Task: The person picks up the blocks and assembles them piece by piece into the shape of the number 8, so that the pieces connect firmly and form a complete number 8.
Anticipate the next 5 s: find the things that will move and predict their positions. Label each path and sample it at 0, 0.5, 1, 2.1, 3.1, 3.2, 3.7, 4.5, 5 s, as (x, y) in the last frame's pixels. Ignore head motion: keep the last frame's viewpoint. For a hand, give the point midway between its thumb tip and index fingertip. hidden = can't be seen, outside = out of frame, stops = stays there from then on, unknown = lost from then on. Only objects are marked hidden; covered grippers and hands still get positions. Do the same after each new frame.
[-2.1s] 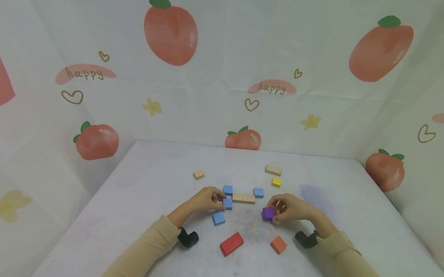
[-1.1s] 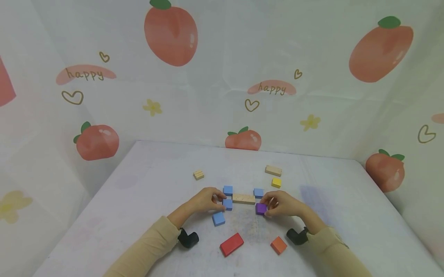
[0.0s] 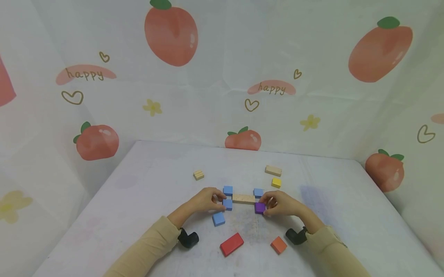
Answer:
orange square block: (279, 245) (279, 245) (279, 245) (279, 245) (279, 245) (279, 245) (279, 245) (272, 239) (268, 230)
right hand: (261, 211) (261, 210) (261, 210) (269, 213) (276, 235) (277, 237) (277, 242) (274, 240) (271, 232)

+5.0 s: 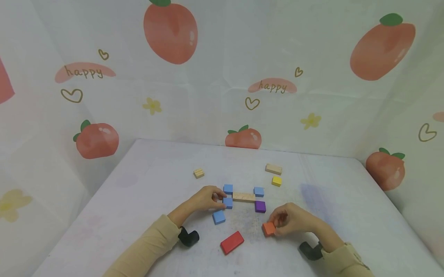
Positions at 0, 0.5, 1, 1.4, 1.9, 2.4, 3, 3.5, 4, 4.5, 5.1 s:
orange square block: (268, 229) (266, 220) (263, 217) stops
left hand: (224, 204) (224, 204) (224, 204) (224, 205) (224, 204) (223, 204) (224, 204) (224, 204) (222, 203) (215, 207) (214, 219)
right hand: (271, 231) (268, 223) (265, 221) stops

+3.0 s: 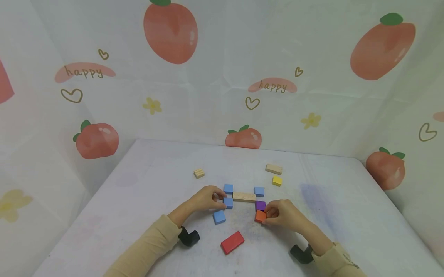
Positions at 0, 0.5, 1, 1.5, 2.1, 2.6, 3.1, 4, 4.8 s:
blue square block: (219, 217) (219, 217) (219, 217) (219, 217) (219, 217) (219, 217) (219, 216) (229, 215) (230, 214)
left hand: (224, 204) (224, 204) (222, 203) (216, 207) (214, 219) (214, 222) (214, 220) (224, 219) (225, 218)

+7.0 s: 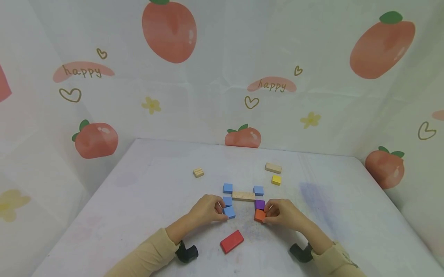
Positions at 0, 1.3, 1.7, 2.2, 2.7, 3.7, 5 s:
red rectangular block: (232, 241) (232, 241) (232, 241) (232, 241) (232, 241) (237, 232) (245, 221)
left hand: (224, 217) (223, 216) (225, 226) (226, 242) (228, 249) (231, 237) (238, 224)

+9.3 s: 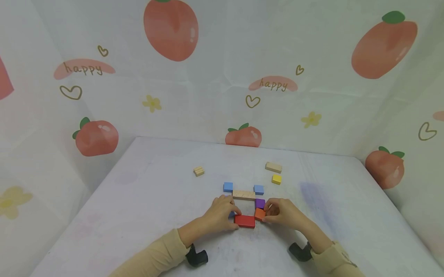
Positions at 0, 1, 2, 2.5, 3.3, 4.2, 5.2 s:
left hand: (238, 224) (231, 210) (223, 214) (224, 214) (222, 200) stops
right hand: (262, 219) (263, 219) (263, 219) (263, 219) (270, 203) (279, 181) (278, 181)

